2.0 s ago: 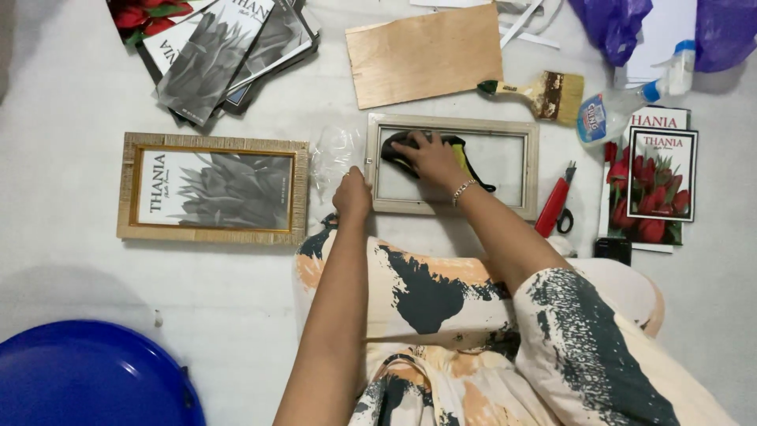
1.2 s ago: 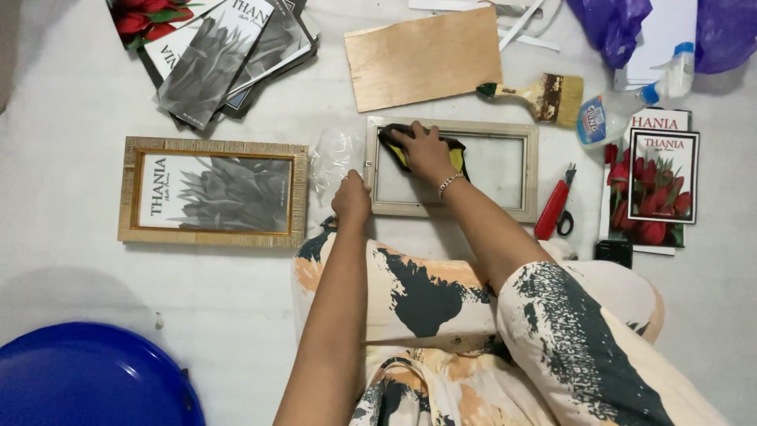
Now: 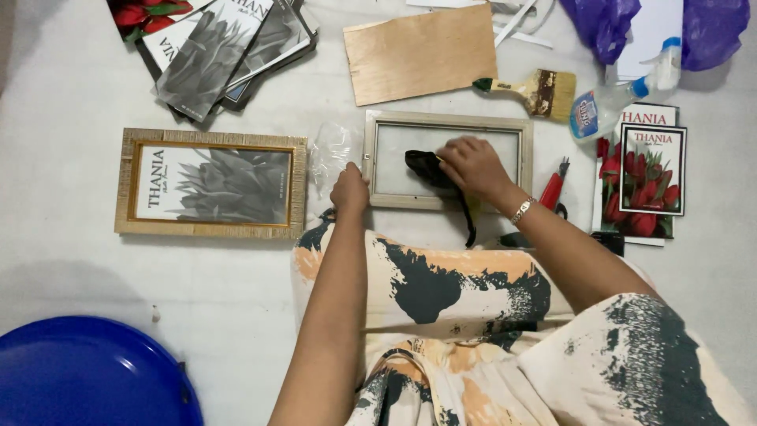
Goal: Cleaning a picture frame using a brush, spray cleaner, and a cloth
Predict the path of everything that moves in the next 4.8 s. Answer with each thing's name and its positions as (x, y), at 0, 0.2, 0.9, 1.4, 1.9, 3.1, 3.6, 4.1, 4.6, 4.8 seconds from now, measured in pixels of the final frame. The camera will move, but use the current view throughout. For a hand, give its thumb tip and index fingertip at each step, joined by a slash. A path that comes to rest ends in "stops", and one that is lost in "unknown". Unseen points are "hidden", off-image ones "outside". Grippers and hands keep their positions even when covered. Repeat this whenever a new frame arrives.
black and yellow cleaning cloth: (440, 176) (440, 171) (450, 169) (440, 169) (406, 175) (452, 184) (449, 183) (415, 184) (497, 190) (451, 186)
right hand: (439, 164)/(437, 152) (446, 186)/(431, 159) (443, 174)/(444, 148) (428, 165)/(443, 142) (399, 176)/(393, 155) (451, 182)/(440, 172) (442, 179)/(430, 169) (408, 180)/(403, 181) (491, 185)/(486, 188) (442, 177)/(440, 182)

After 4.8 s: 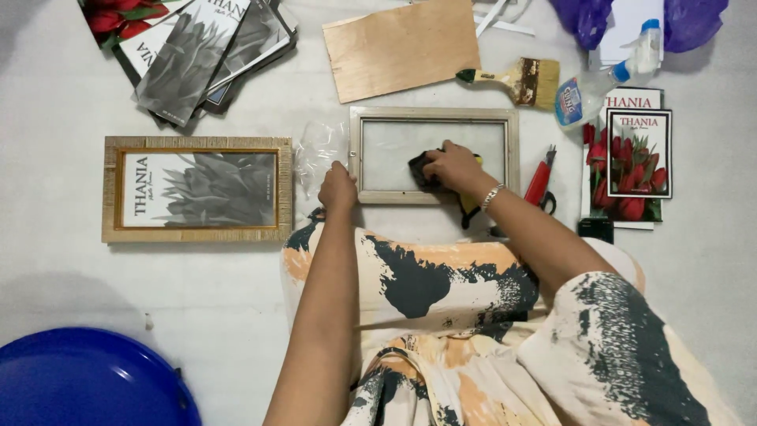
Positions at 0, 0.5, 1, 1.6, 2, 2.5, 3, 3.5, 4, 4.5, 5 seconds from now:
black and yellow cleaning cloth: (445, 180) (385, 179) (515, 186) (392, 180) (438, 179) (447, 177) (388, 152) (383, 164) (379, 142) (375, 177) (403, 139)
left hand: (354, 179)/(345, 175) (350, 177)/(342, 175) (353, 178)/(345, 177) (355, 179)/(346, 177) (353, 178)/(346, 178) (354, 180)/(346, 177) (355, 180)/(345, 178) (379, 154)/(368, 146) (392, 142)/(398, 126) (380, 184)/(390, 180) (420, 144)/(428, 139)
right hand: (435, 172)/(433, 176) (374, 172)/(373, 181) (509, 180)/(504, 184) (381, 172)/(378, 178) (434, 173)/(427, 174) (440, 172)/(432, 166) (377, 145)/(373, 145) (375, 151)/(378, 136) (488, 183)/(484, 172) (484, 160)/(478, 155) (492, 155)/(490, 144)

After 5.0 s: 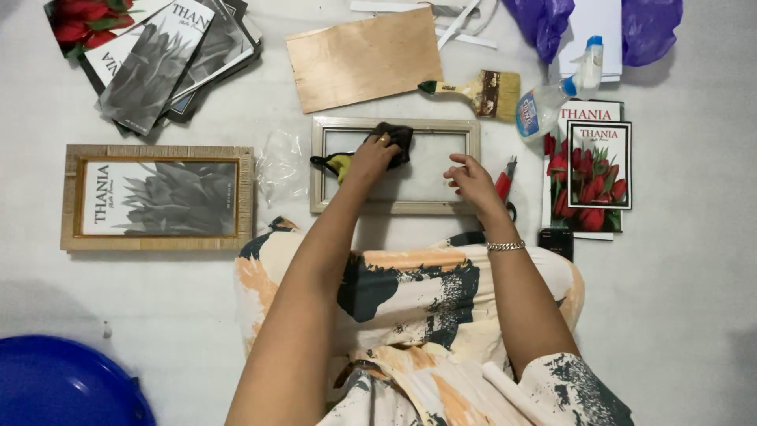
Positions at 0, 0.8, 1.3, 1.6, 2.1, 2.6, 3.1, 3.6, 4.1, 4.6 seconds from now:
black and yellow cleaning cloth: (371, 151) (392, 152) (405, 160) (409, 164) (421, 167) (416, 192) (421, 181) (413, 157) (396, 191) (392, 171)
left hand: (388, 156)/(396, 151) (418, 153)/(425, 146) (422, 167)/(431, 164) (431, 169)/(439, 165) (446, 160)/(451, 149) (439, 193)/(451, 179) (445, 183)/(458, 172) (440, 157)/(451, 151) (411, 212)/(423, 197) (413, 181)/(425, 169)
right hand: (451, 169)/(451, 158) (468, 159)/(463, 152) (469, 154)/(462, 148) (476, 152)/(469, 146) (485, 152)/(477, 145) (488, 152)/(481, 146) (490, 152)/(483, 146) (491, 155)/(483, 148) (474, 157)/(466, 152) (472, 160)/(465, 154)

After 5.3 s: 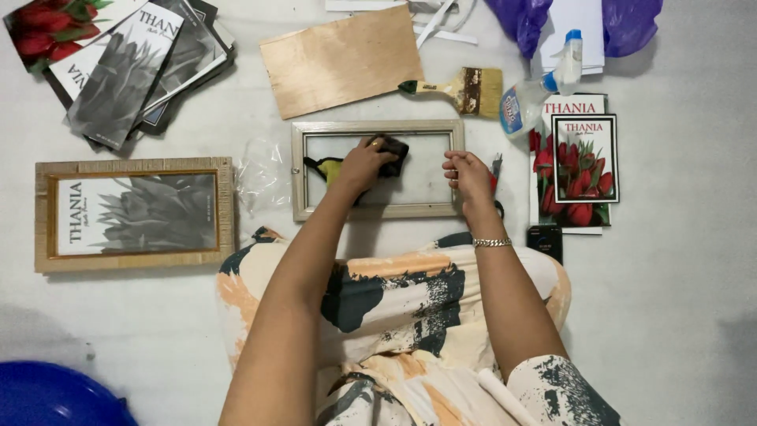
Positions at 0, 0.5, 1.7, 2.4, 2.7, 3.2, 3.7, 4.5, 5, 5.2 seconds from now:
black and yellow cleaning cloth: (361, 162) (351, 167) (316, 192) (318, 173) (317, 192) (311, 166) (321, 171) (338, 182) (353, 159) (362, 178)
left hand: (380, 166)/(392, 160) (363, 164)/(377, 163) (321, 188)/(334, 178) (330, 155)/(328, 156) (333, 177)/(334, 178) (336, 137)/(335, 142) (342, 157)/(343, 155) (361, 180)/(367, 178) (385, 144)/(390, 136) (390, 174)/(399, 168)
right hand: (457, 159)/(448, 154) (453, 161)/(445, 156) (448, 163)/(439, 159) (449, 163)/(440, 159) (447, 163)/(438, 160) (447, 166)/(441, 162) (446, 190)/(456, 179) (447, 188)/(465, 167) stops

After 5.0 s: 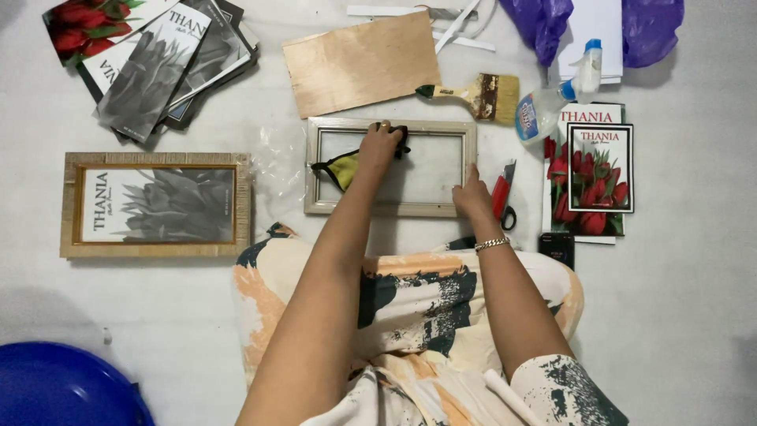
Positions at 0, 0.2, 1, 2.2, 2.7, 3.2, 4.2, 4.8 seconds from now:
black and yellow cleaning cloth: (362, 157) (370, 176) (393, 189) (413, 180) (414, 178) (424, 173) (414, 179) (343, 181)
left hand: (394, 143)/(399, 136) (398, 173)/(407, 168) (420, 190)/(425, 186) (439, 176)/(448, 169) (447, 169)/(455, 161) (452, 152)/(453, 137) (451, 187)/(449, 172) (347, 175)/(364, 169)
right hand: (456, 187)/(473, 167) (455, 187)/(471, 167) (453, 186)/(471, 165) (466, 165)/(481, 165) stops

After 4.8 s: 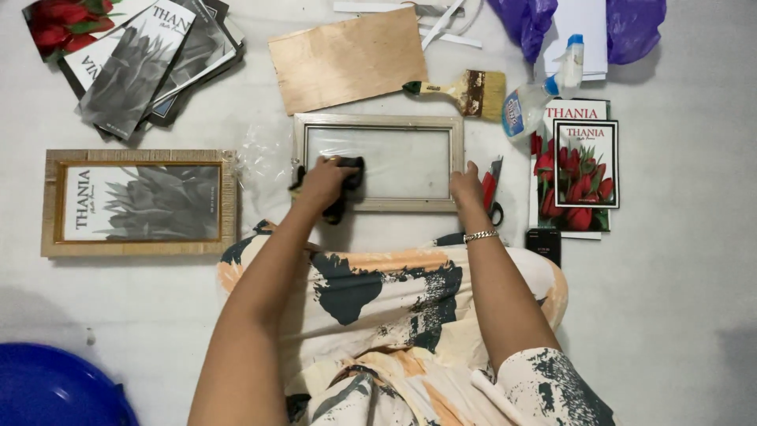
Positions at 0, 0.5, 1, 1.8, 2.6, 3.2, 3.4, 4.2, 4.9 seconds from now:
black and yellow cleaning cloth: (332, 185) (389, 183) (326, 181) (337, 170) (343, 170) (345, 168) (323, 168) (412, 173) (310, 168)
left hand: (336, 178)/(354, 172) (415, 180)/(427, 177) (337, 166)/(354, 157) (336, 153)/(339, 143) (350, 149)/(346, 140) (347, 147)/(337, 135) (322, 145)/(306, 135) (441, 148)/(439, 141) (314, 151)/(311, 137)
right hand: (456, 173)/(470, 163) (456, 177)/(470, 164) (453, 175)/(466, 162) (453, 178)/(465, 164) (453, 181)/(465, 167) (446, 182)/(458, 168) (445, 183)/(458, 169) (447, 186)/(460, 171) (455, 182)/(466, 170)

